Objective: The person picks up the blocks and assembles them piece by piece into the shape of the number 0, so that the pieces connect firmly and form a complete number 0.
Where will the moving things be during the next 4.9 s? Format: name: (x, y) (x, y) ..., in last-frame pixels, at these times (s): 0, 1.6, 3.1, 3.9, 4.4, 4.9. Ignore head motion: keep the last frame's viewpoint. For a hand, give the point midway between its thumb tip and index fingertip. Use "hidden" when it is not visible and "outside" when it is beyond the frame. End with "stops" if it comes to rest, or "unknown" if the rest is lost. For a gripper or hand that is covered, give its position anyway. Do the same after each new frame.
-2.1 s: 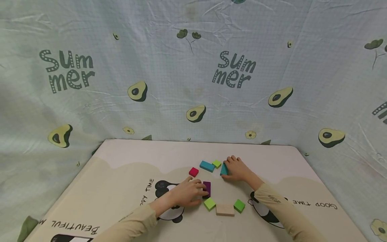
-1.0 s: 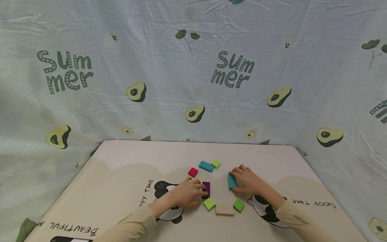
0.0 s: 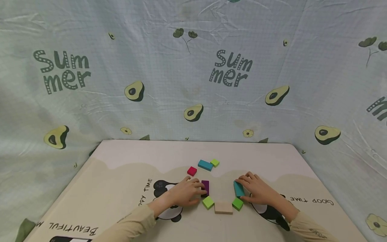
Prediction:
left hand: (201, 197) (201, 197) (200, 196) (197, 192) (190, 177) (192, 172)

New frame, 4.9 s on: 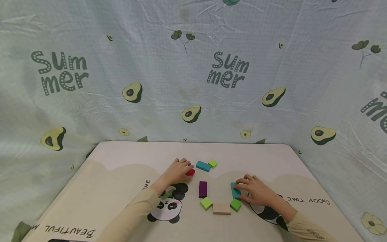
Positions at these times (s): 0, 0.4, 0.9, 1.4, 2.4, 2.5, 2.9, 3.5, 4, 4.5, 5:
red cube block: (190, 172) (191, 172) (191, 172) (196, 173) (205, 176) stops
left hand: (190, 173) (189, 174) (190, 173) (195, 174) (204, 178) (205, 178) (204, 177) (204, 177) (204, 178) (203, 177) (202, 182)

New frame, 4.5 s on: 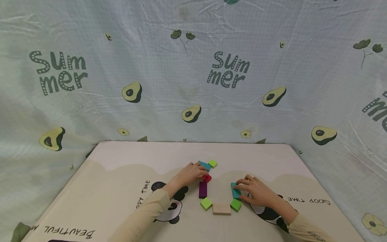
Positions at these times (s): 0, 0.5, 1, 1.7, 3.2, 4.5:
right hand: (234, 193) (233, 193) (234, 193) (234, 186) (213, 164) (214, 167)

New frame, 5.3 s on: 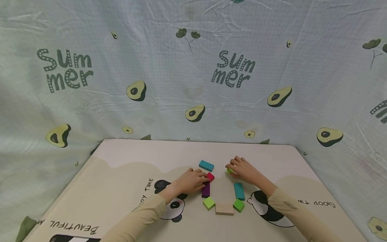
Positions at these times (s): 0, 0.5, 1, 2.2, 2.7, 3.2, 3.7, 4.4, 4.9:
lime green cube block: (229, 171) (233, 177) (234, 178) stops
right hand: (225, 171) (230, 177) (231, 178) (231, 179) (231, 179) (230, 179) (230, 179) (223, 172) (209, 165)

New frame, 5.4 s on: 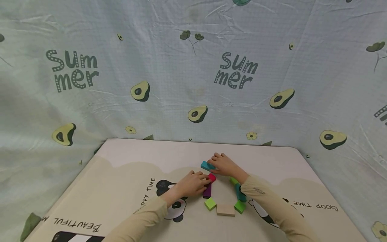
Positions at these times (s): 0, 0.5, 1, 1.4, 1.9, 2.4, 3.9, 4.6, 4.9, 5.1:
teal rectangular block: (208, 166) (208, 166) (211, 164) (217, 166) (225, 170) (227, 174) (223, 175) stops
right hand: (207, 168) (205, 167) (210, 165) (216, 167) (224, 171) (227, 175) (222, 175) stops

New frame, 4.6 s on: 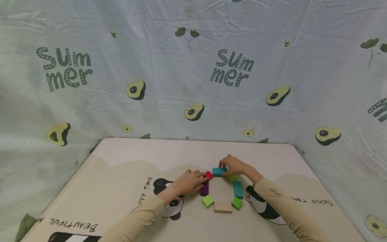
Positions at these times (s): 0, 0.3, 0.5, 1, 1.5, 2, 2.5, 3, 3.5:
right hand: (218, 172) (219, 173) (219, 173) (219, 174) (219, 175) (219, 174) (219, 174) (227, 172) (230, 176)

